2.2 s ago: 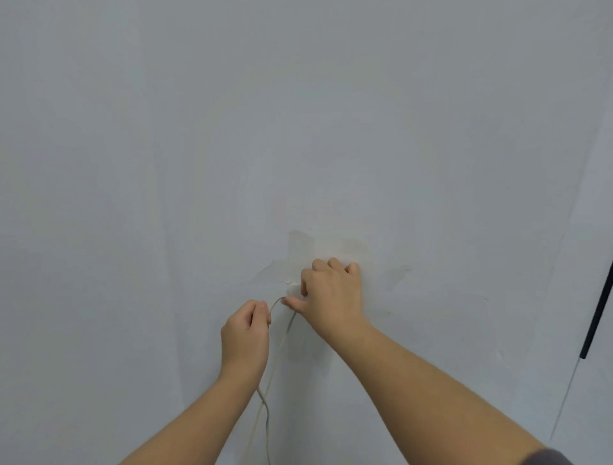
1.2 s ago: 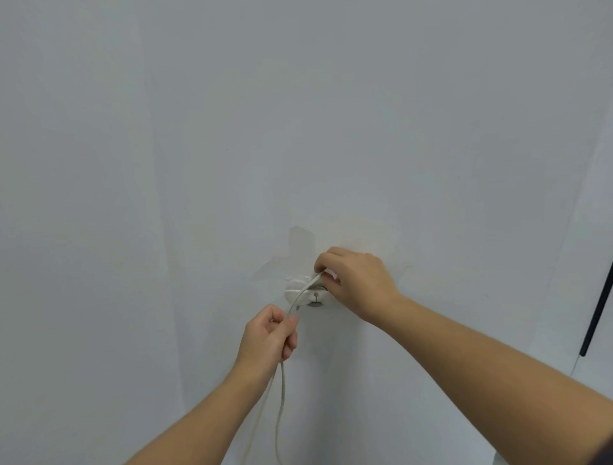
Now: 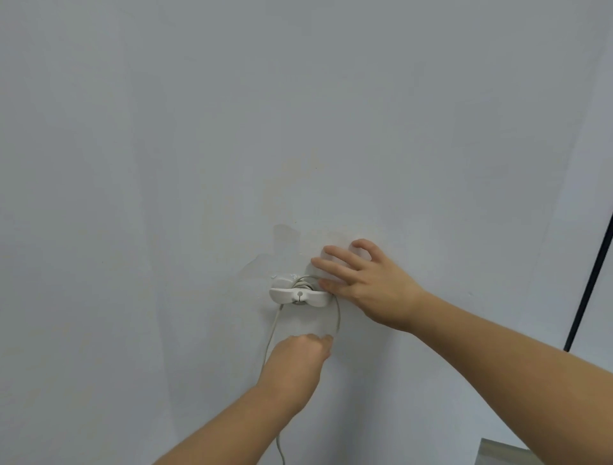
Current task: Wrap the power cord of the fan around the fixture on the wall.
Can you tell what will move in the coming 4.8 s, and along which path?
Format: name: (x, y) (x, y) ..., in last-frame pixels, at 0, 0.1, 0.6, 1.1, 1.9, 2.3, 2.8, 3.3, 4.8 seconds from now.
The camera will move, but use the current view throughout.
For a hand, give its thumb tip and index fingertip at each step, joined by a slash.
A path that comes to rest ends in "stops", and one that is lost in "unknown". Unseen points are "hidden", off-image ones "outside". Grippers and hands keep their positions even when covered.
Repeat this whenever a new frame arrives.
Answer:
white power cord with plug: (335, 300) (338, 301) (338, 315) (314, 317) (281, 314) (266, 294) (271, 288) (261, 297) (308, 303)
left hand: (323, 341)/(322, 341) (327, 351)/(331, 342) (301, 366)/(318, 350) (277, 357)/(288, 358) (259, 312)/(257, 332) (254, 287)/(253, 303) (259, 280)/(261, 293) (244, 297)/(249, 322) (291, 325)/(288, 344)
right hand: (349, 284)/(328, 279) (350, 285)/(326, 279) (331, 295)/(321, 283) (334, 301)/(316, 278) (302, 291)/(291, 288) (305, 292)/(291, 291) (296, 291)/(293, 288) (265, 287)/(291, 280) (315, 279)/(301, 271)

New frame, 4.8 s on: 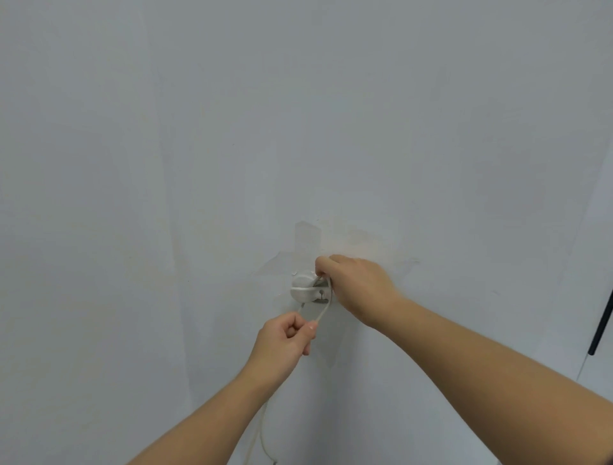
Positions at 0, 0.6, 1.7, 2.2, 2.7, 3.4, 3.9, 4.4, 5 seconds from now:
white power cord with plug: (329, 301) (361, 309) (363, 311) (343, 315) (327, 318) (293, 298) (299, 283) (289, 289) (287, 279)
left hand: (313, 322)/(310, 341) (352, 339)/(359, 343) (353, 333)/(365, 335) (326, 340)/(329, 351) (306, 330)/(299, 343) (278, 289)/(270, 306) (286, 272)/(285, 283) (268, 282)/(264, 312) (267, 280)/(269, 312)
right hand: (336, 277)/(322, 269) (342, 275)/(335, 279) (332, 283)/(334, 285) (331, 282)/(331, 283) (332, 284)/(329, 282) (338, 284)/(335, 286) (341, 280)/(335, 286) (300, 292)/(331, 286) (296, 268)/(323, 276)

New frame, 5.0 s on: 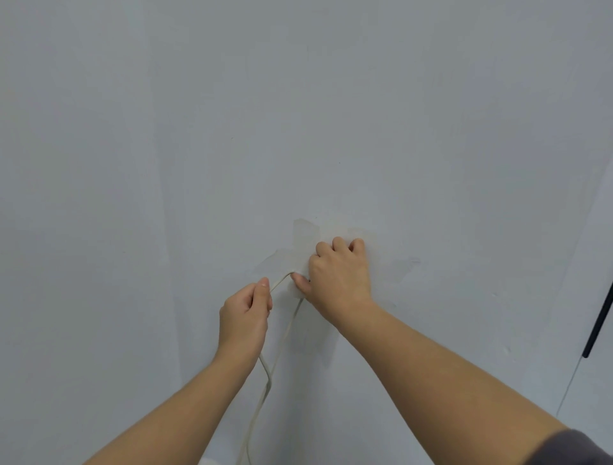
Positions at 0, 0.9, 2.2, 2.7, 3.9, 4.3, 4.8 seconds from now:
white power cord with plug: (284, 277) (308, 289) (337, 302) (338, 313) (324, 281) (322, 282) (319, 281)
left hand: (263, 278)/(266, 311) (298, 303)/(294, 346) (333, 329)/(339, 343) (334, 326)/(342, 341) (295, 305)/(308, 279) (280, 297)/(279, 289) (266, 330)/(283, 329)
right hand: (294, 265)/(321, 274) (326, 267)/(321, 267) (340, 285)/(352, 293) (337, 298)/(340, 309) (386, 325)/(377, 294) (357, 299)/(359, 305) (344, 316)/(341, 324)

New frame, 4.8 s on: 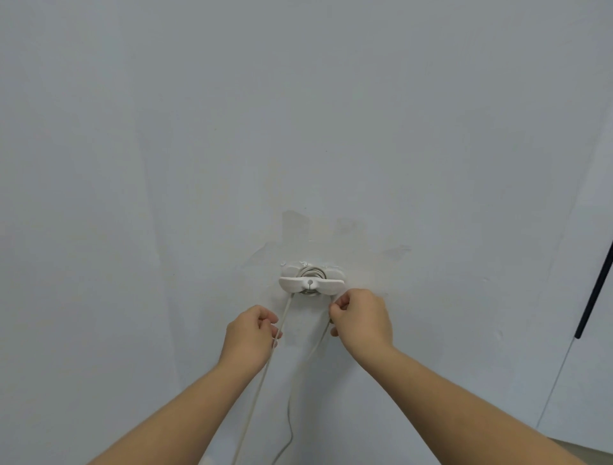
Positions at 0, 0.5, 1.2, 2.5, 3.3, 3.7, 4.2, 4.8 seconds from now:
white power cord with plug: (311, 272) (311, 272) (312, 271) (280, 286) (268, 279) (273, 272) (312, 272) (313, 271)
left hand: (259, 323)/(276, 322) (275, 325)/(286, 327) (296, 328)/(304, 335) (252, 280)/(260, 289) (251, 274)/(264, 288) (250, 282)/(261, 310) (296, 304)/(288, 328) (314, 328)/(320, 335)
right hand: (337, 306)/(334, 314) (328, 311)/(324, 316) (336, 312)/(326, 315) (308, 277)/(290, 263) (267, 272)/(285, 270) (293, 258)/(296, 262) (323, 262)/(317, 259) (352, 262)/(336, 264)

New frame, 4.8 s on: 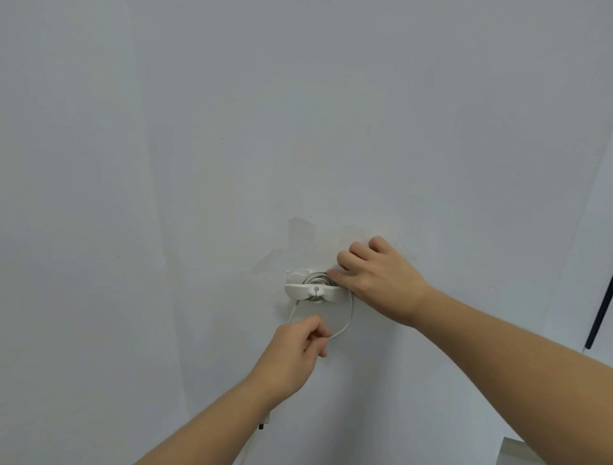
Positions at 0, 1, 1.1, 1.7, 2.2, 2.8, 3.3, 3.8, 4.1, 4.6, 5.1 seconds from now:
left hand: (320, 336)/(326, 343) (301, 346)/(323, 338) (298, 346)/(319, 338) (296, 350)/(311, 342) (289, 347)/(298, 358) (265, 303)/(257, 321) (263, 274)/(261, 288) (275, 267)/(276, 278) (273, 284)/(277, 297) (283, 290)/(290, 296) (296, 286)/(302, 292)
right hand: (358, 269)/(342, 271) (355, 283)/(337, 281) (355, 284)/(338, 281) (348, 287)/(349, 291) (346, 292)/(328, 276) (349, 291)/(328, 277) (348, 292)/(329, 279) (347, 291)/(330, 280) (345, 290)/(330, 283) (344, 289)/(330, 285) (322, 300)/(333, 302)

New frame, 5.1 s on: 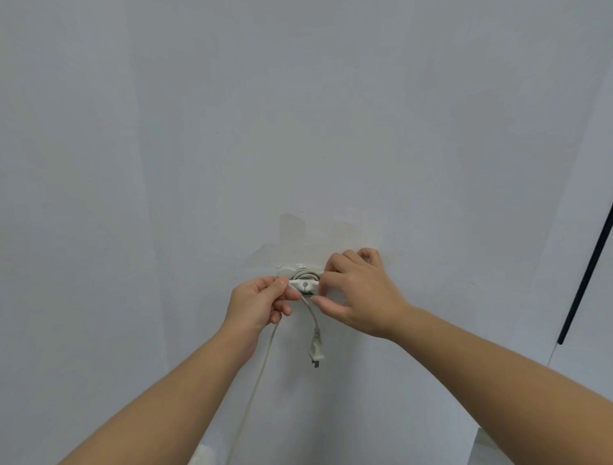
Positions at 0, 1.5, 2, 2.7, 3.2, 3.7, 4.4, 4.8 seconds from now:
left hand: (286, 280)/(292, 286) (276, 299)/(288, 269) (261, 301)/(265, 308) (278, 309)/(274, 306) (272, 290)/(265, 272) (268, 283)/(264, 276) (258, 277)/(279, 267) (245, 293)/(273, 275)
right hand: (311, 293)/(322, 296) (363, 295)/(353, 296) (322, 314)/(318, 330) (316, 322)/(309, 336) (316, 280)/(312, 269) (326, 287)/(319, 283) (328, 290)/(321, 285) (327, 291)/(322, 288)

